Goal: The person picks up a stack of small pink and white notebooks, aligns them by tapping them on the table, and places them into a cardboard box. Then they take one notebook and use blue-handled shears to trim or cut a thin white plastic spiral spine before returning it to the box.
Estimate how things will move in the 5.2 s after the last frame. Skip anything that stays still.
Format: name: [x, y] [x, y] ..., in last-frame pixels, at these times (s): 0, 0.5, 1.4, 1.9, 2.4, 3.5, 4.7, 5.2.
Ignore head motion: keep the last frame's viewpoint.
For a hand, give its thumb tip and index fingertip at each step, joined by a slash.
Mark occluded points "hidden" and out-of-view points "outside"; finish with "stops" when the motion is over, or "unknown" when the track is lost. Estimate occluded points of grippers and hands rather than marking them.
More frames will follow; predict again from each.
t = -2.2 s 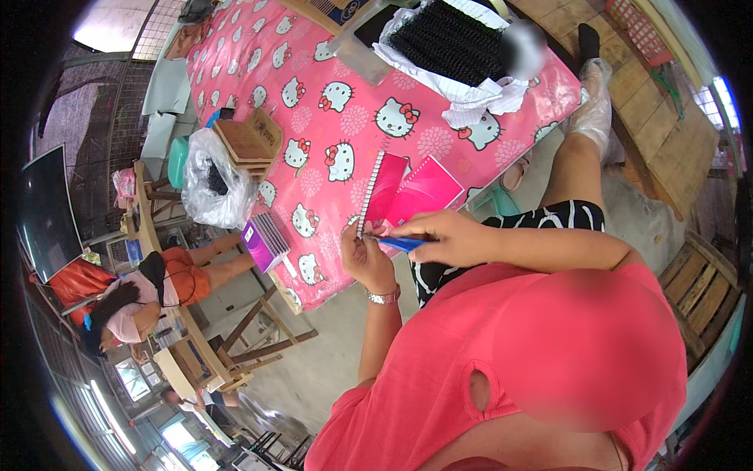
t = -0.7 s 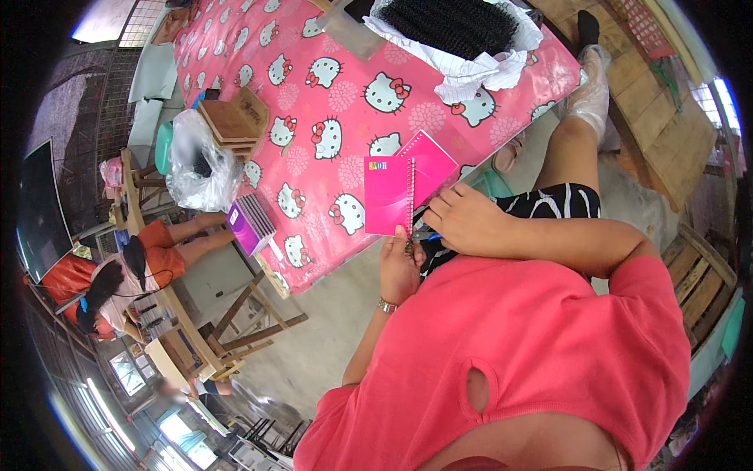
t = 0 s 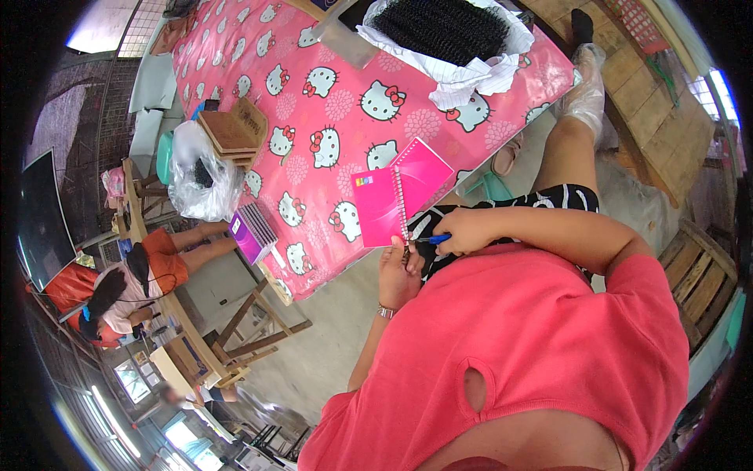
blue-handled cutters: [433, 239] [416, 214] [470, 110] stops
small pink notebook: [379, 207] [329, 226] stops
small pink notebook: [422, 173] [422, 173] [423, 170] [416, 179] [404, 175] [402, 178] [415, 168] [413, 168]
black spiral coil: hidden hidden hidden hidden [414, 133] [430, 132] [424, 173] [421, 181]
left hand: [391, 236]/[409, 239] [345, 242]/[366, 240] [436, 188]/[423, 176] [392, 167]/[389, 153] [382, 157]/[379, 146] [376, 166]/[375, 151] [417, 184]/[411, 168] [421, 189]/[410, 175]
right hand: [442, 252]/[448, 244] [435, 222]/[429, 198] [418, 30]/[419, 25] [407, 61]/[402, 52] [439, 137]/[433, 132] [425, 161]/[423, 145] [440, 177]/[424, 161] [437, 188]/[427, 170]

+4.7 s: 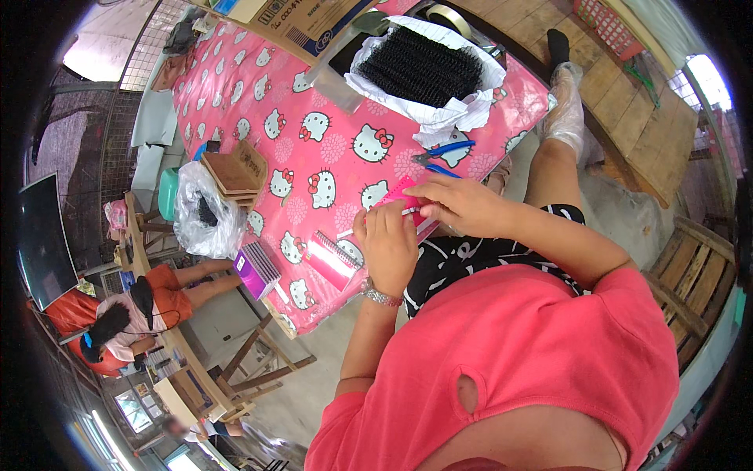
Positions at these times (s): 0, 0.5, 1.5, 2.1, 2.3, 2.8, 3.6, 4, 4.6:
blue-handled cutters: [440, 158] [440, 158] [440, 158] [440, 158] [440, 158] [440, 158] [440, 158] [432, 165] [395, 260]
small pink notebook: [402, 206] [401, 206] [393, 208] [388, 217] [387, 213] [379, 237] [390, 224] [388, 210] [386, 212]
black spiral coil: [413, 210] [410, 217] hidden hidden hidden hidden [358, 233] [380, 202] [375, 206]
left hand: [408, 220]/[401, 206] [412, 224]/[401, 212] [402, 228]/[389, 217] [398, 229]/[382, 217] [397, 230]/[381, 218] [374, 233]/[365, 223] [370, 232]/[361, 225] [356, 237]/[350, 230] [362, 238]/[349, 230]
right hand: [428, 212]/[412, 199] [426, 223]/[416, 206] [420, 234]/[415, 218] [416, 238]/[413, 226] [413, 231]/[411, 222] [396, 233]/[390, 226] [383, 232]/[383, 225] [447, 173]/[440, 150] [423, 268]/[397, 234]

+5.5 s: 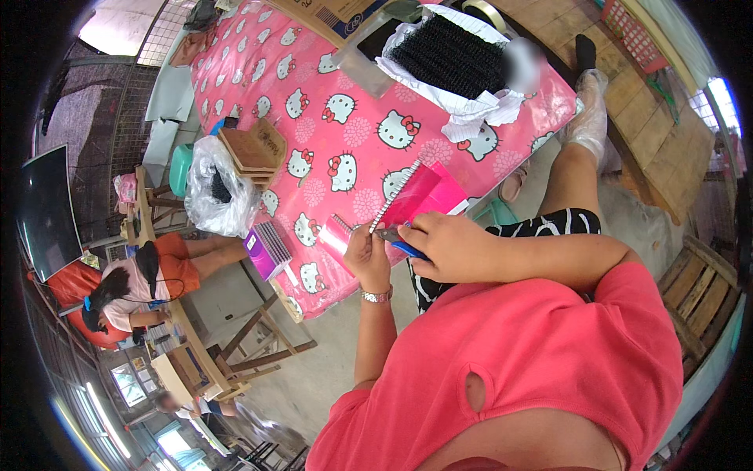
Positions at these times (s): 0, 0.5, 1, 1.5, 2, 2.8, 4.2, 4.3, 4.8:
blue-handled cutters: [401, 241] [454, 256] [452, 254] [442, 256] [450, 254] [467, 166] [494, 151] stops
small pink notebook: [405, 199] [388, 242] [406, 218] [400, 222] [400, 222] [350, 266] [352, 243] stops
black spiral coil: [394, 195] [391, 236] [424, 220] [422, 218] [422, 218] [354, 282] hidden hidden hidden
left hand: [376, 230]/[374, 222] [373, 209]/[372, 199] [376, 250]/[373, 249] [409, 244]/[426, 254] [410, 244]/[431, 250] [330, 279]/[323, 291] [413, 187]/[404, 175] [406, 185]/[398, 174] [396, 182]/[390, 174]
right hand: [418, 259]/[404, 226] [466, 276]/[444, 259] [460, 251]/[449, 237] [460, 249]/[455, 239] [461, 256]/[454, 238] [471, 178]/[465, 154] [427, 71]/[428, 63] [426, 71]/[425, 64] [432, 22]/[437, 21]

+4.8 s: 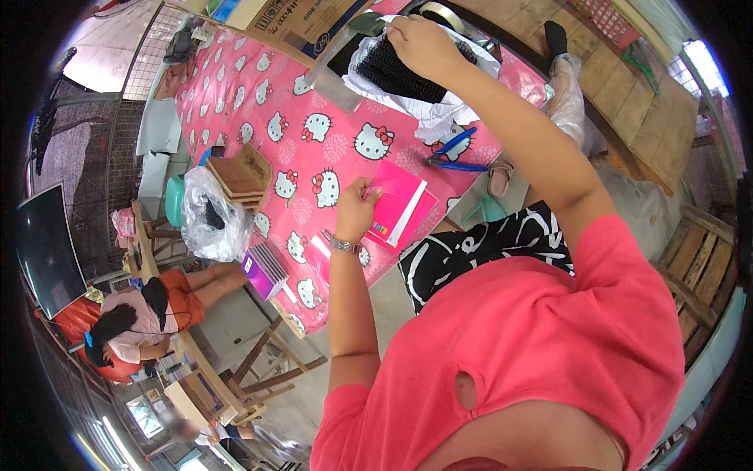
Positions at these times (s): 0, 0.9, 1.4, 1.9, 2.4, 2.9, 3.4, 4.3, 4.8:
small pink notebook: [395, 201] [401, 199] [397, 195] [396, 199] [394, 197] [390, 198] [383, 202] [380, 203] [373, 209]
black spiral coil: [384, 41] [409, 205] [407, 188] [407, 209] [407, 211] [398, 212] [390, 216] hidden hidden
left hand: [378, 193]/[371, 187] [393, 217]/[393, 205] [397, 216]/[394, 203] [401, 219]/[397, 203] [405, 218]/[396, 206] [395, 221]/[383, 210] [399, 222]/[385, 213] [399, 224]/[383, 212] [389, 228]/[376, 215]
right hand: [387, 34]/[393, 32] [422, 205]/[410, 200] [434, 191]/[413, 188] [431, 210]/[411, 200] [423, 213]/[413, 199] [415, 212]/[410, 197] [419, 227]/[414, 211] [411, 231]/[410, 220] [406, 226]/[396, 215]

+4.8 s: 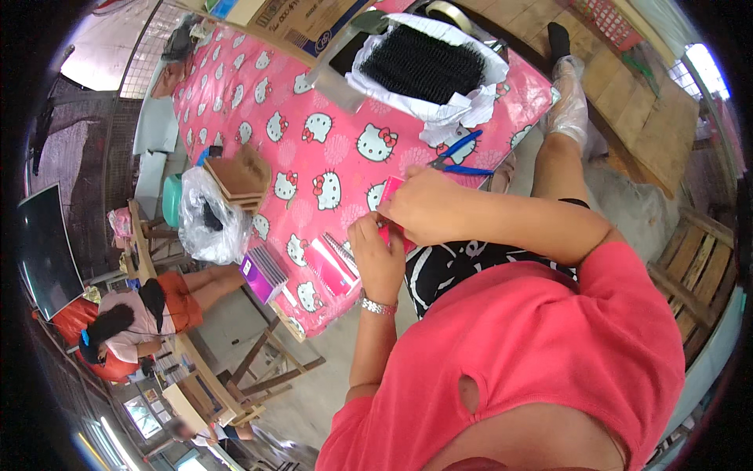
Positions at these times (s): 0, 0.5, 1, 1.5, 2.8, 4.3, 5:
blue-handled cutters: [456, 158] [456, 158] [456, 158] [446, 159] [406, 245] [427, 260] [436, 258]
small pink notebook: [391, 214] [389, 223] [383, 235] [378, 203] [387, 204] [385, 231] [383, 232]
black spiral coil: hidden [374, 226] [368, 213] [362, 201] [377, 200] [405, 227] [403, 228]
left hand: [395, 229]/[382, 215] [378, 232]/[373, 219] [379, 228]/[372, 221] [359, 232]/[352, 223] [364, 240]/[357, 222] [399, 258]/[410, 269] [397, 260]/[413, 266]
right hand: [413, 228]/[403, 216] [406, 228]/[401, 222] [399, 234]/[397, 229] [438, 164]/[440, 152] [418, 256]/[428, 251] [442, 248]/[440, 239] [443, 274]/[448, 262]

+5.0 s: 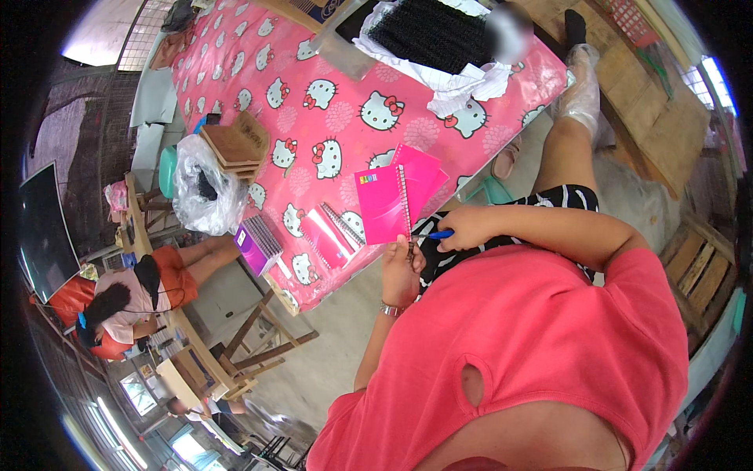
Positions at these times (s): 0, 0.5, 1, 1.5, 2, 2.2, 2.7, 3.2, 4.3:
blue-handled cutters: [437, 234] [444, 130] [464, 121] stops
small pink notebook: [382, 205] [327, 236] stops
black spiral coil: [405, 201] [337, 223] stops
black spiral coil: hidden hidden hidden hidden [387, 12] [384, 35] [423, 156] [428, 184] [424, 191]
left hand: [396, 235]/[412, 242] [342, 249]/[358, 245] [200, 222]/[220, 202] [395, 173]/[388, 163] [394, 199]/[397, 181] [407, 202]/[407, 185] [416, 200]/[407, 186] [414, 197]/[407, 182] [417, 200]/[411, 187]
right hand: [444, 252]/[449, 240] [452, 143]/[445, 116] [435, 113]/[431, 97] [405, 42]/[407, 34] [402, 20]/[397, 13] [414, 55]/[392, 48] [447, 178]/[432, 176] [449, 186]/[440, 179] [436, 197]/[430, 181]

